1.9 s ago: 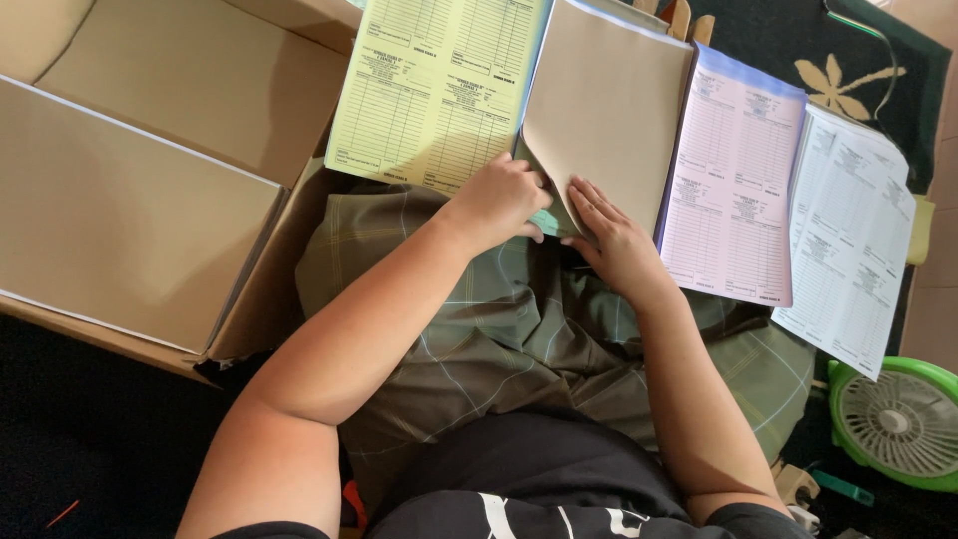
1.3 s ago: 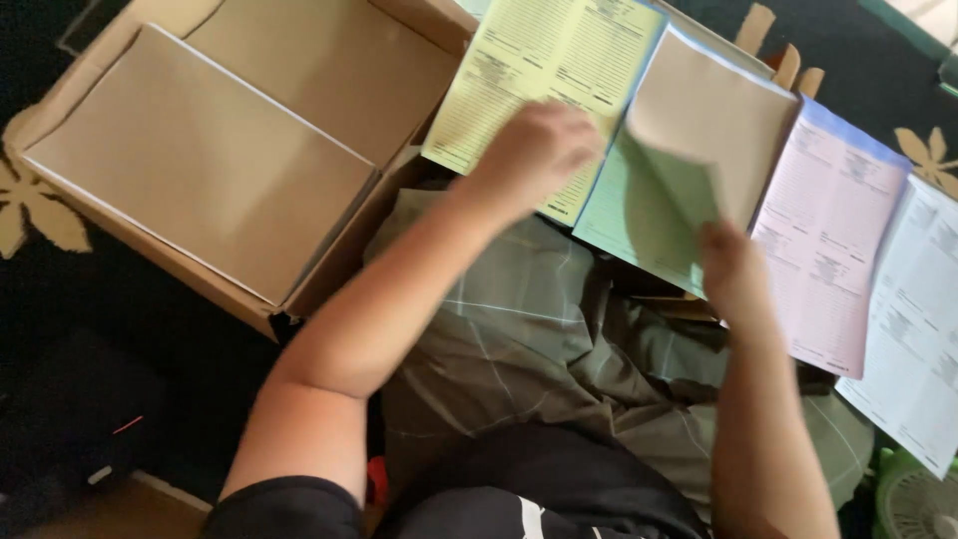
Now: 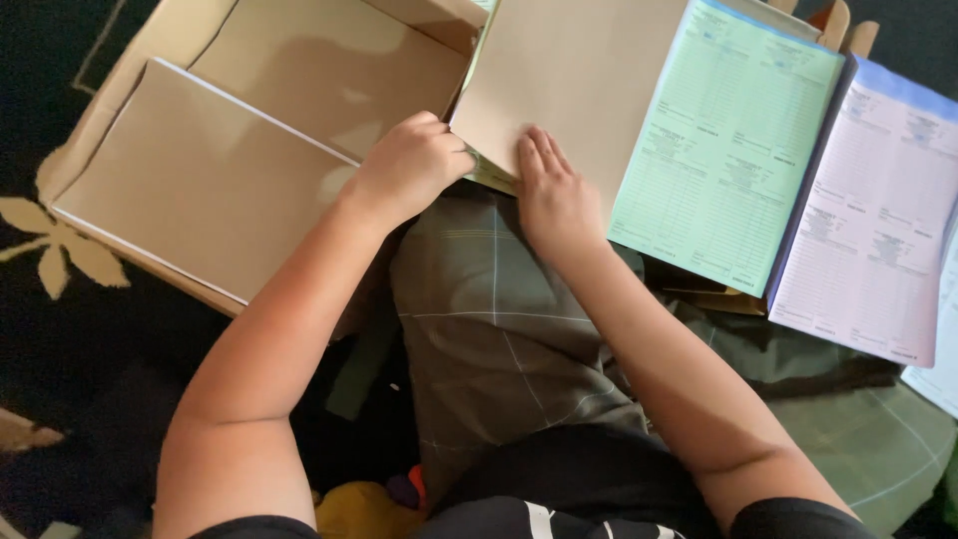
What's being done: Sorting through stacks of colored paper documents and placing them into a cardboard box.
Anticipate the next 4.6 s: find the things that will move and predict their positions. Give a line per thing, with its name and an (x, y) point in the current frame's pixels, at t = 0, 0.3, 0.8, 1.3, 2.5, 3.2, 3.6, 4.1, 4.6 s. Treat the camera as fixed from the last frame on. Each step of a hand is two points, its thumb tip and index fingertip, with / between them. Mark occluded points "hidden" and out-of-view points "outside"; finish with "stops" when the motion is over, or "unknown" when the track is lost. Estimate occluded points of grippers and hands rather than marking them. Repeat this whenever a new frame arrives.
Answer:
bundle of forms with brown cover sheet: (569, 82) (590, 60) outside outside (918, 228) (873, 123) (748, 144) stops
left hand: (469, 159)/(448, 172) (597, 128)/(602, 121) outside/(954, 386) (909, 382)/(913, 382) (782, 331)/(786, 321) (647, 270)/(658, 235) (641, 265)/(648, 238) (650, 243)/(634, 244) (666, 234)/(662, 233)
right hand: (516, 181)/(522, 141) (608, 111)/(591, 123) outside outside (868, 335)/(866, 304) (866, 218)/(846, 188) (704, 247)/(689, 216) (684, 272)/(686, 218) (681, 266)/(686, 216)

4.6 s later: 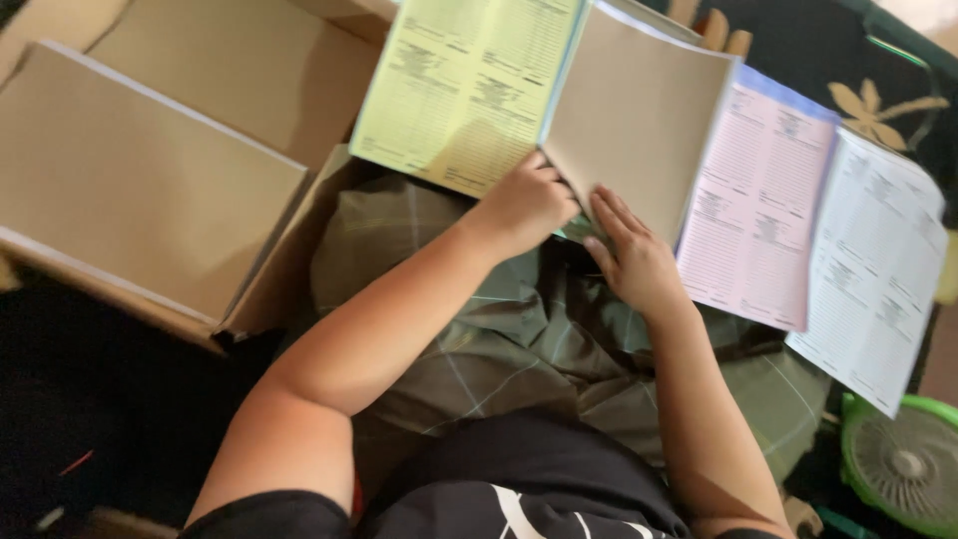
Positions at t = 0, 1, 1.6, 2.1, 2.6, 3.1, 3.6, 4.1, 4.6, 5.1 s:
bundle of forms with brown cover sheet: (636, 123) (474, 67) (477, 71) (504, 36) outside (929, 308) (911, 255) (800, 207) (712, 101) (634, 128)
left hand: (574, 214)/(570, 213) (407, 164)/(388, 169) (385, 141)/(372, 157) (489, 77)/(479, 64) (835, 358)/(833, 344) (828, 353)/(829, 353) (704, 311)/(718, 277) (735, 288)/(736, 285) (557, 248)/(562, 216) (551, 239)/(554, 220)
right hand: (587, 243)/(589, 196) (451, 159)/(446, 140) (439, 175)/(437, 136) (508, 124)/(501, 124) outside (879, 372)/(879, 344) (914, 312)/(904, 283) (727, 299)/(746, 271) (730, 202)/(713, 151) (612, 235)/(598, 202)

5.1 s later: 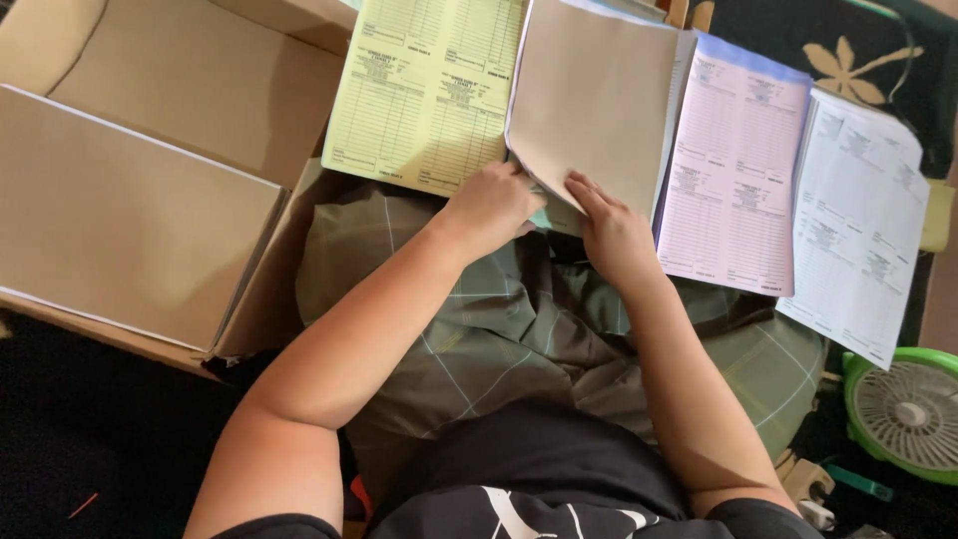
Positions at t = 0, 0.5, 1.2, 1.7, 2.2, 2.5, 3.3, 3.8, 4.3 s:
bundle of forms with brown cover sheet: (596, 108) (590, 114) (600, 98) (437, 48) (441, 61) (552, 54) (911, 263) (896, 251) (768, 173)
left hand: (526, 228)/(527, 208) (529, 219)/(521, 213) (488, 143)/(485, 160) (374, 186)/(369, 169) (386, 106)/(380, 122) (641, 195)/(640, 196) (812, 318)/(810, 320) (825, 299)/(832, 292) (673, 285)/(674, 275)
right hand: (586, 218)/(569, 186) (564, 238)/(560, 186) (652, 203)/(638, 189) (458, 143)/(440, 134) (435, 170)/(436, 138) (688, 148)/(686, 154) (878, 336)/(866, 309) (889, 330)/(883, 319) (767, 259)/(746, 242)

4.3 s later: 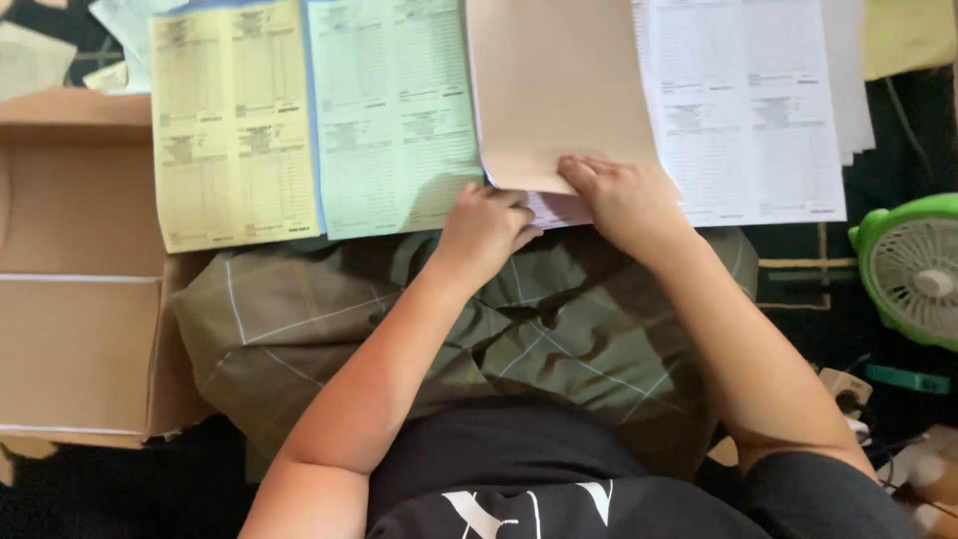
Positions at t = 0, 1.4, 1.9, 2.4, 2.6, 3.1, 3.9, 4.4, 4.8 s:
bundle of forms with brown cover sheet: (561, 82) (372, 105) (348, 103) (158, 73) (177, 128) (188, 143) (188, 145) (173, 142) (192, 144)
left hand: (532, 232)/(528, 223) (381, 227)/(360, 225) (345, 196)/(346, 206) (231, 255)/(206, 228) (221, 248)/(204, 244) (182, 253)/(183, 264) (176, 245)/(178, 258) (147, 234)/(136, 215) (178, 227)/(187, 229)
right hand: (590, 176)/(564, 165) (407, 208)/(384, 188) (426, 200)/(409, 181) (274, 127)/(220, 101) (249, 202)/(229, 193) (237, 246)/(219, 210) (247, 240)/(222, 213) (225, 210)/(238, 210) (235, 224)/(217, 204)

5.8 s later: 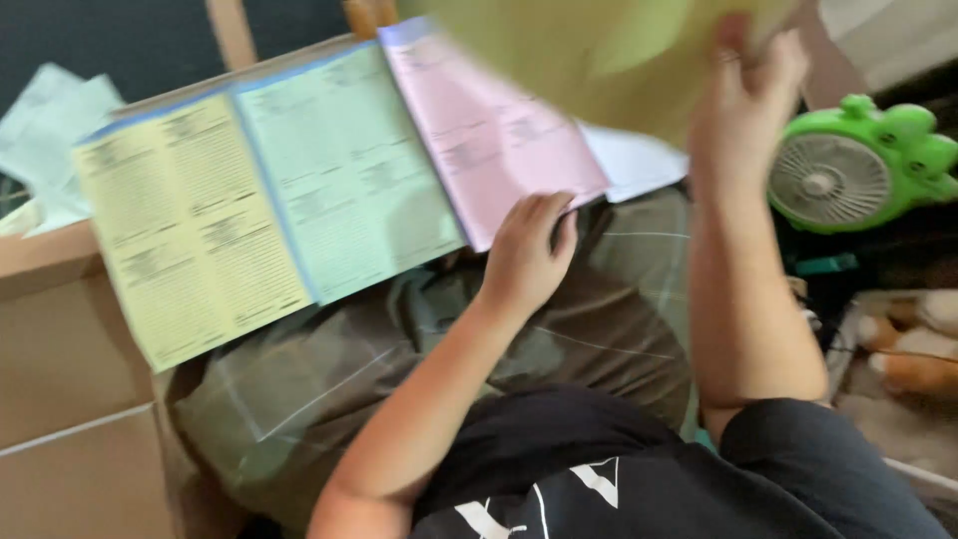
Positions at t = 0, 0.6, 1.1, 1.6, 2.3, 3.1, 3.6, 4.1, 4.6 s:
bundle of forms with brown cover sheet: (606, 52) (653, 72) (658, 80) (518, 86) (488, 116) (487, 121) (334, 145) (337, 171) (342, 170)
left hand: (565, 215)/(567, 199) (637, 199)/(630, 180) (650, 173)/(649, 176) (515, 253)/(501, 223) (502, 237)/(498, 237) (504, 233)/(498, 225) (369, 298)/(355, 282) (350, 290)/(341, 295) (337, 289)/(337, 303)
right hand: (715, 26)/(719, 18) (695, 149)/(671, 141) (671, 178)/(658, 150) (584, 144)/(545, 140) (544, 204)/(520, 189) (546, 213)/(523, 185) (411, 187)/(369, 182) (405, 257)/(369, 241) (418, 273)/(374, 243)

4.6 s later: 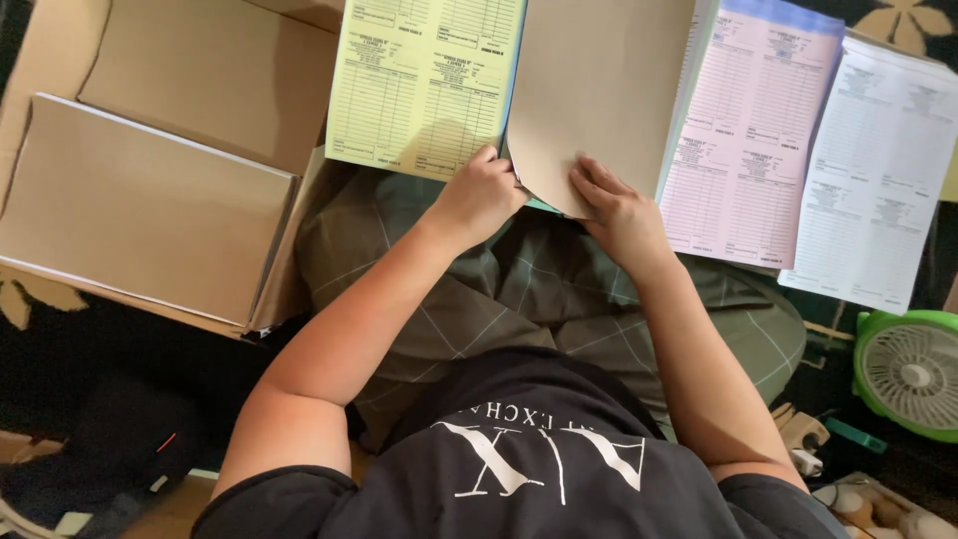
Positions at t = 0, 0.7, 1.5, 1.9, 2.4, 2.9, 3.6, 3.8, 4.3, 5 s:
bundle of forms with brown cover sheet: (602, 93) (608, 56) (406, 44) (593, 28) outside (921, 196) (904, 189) (898, 160) (754, 126) (757, 142)
left hand: (514, 192)/(506, 204) (477, 154)/(476, 145) (349, 136)/(354, 146) (572, 214)/(582, 208) (802, 292)/(806, 269) (830, 274)/(822, 276) (837, 274)/(824, 278) (767, 247)/(775, 234) (658, 257)/(667, 227) (697, 240)/(698, 240)
right hand: (583, 224)/(571, 175) (643, 178)/(631, 167) (398, 160)/(396, 122) (731, 82)/(722, 102) outside/(949, 229) (867, 290)/(871, 255) (857, 289)/(857, 256) (905, 276)/(902, 244) (756, 232)/(730, 209) (709, 249)/(723, 212)

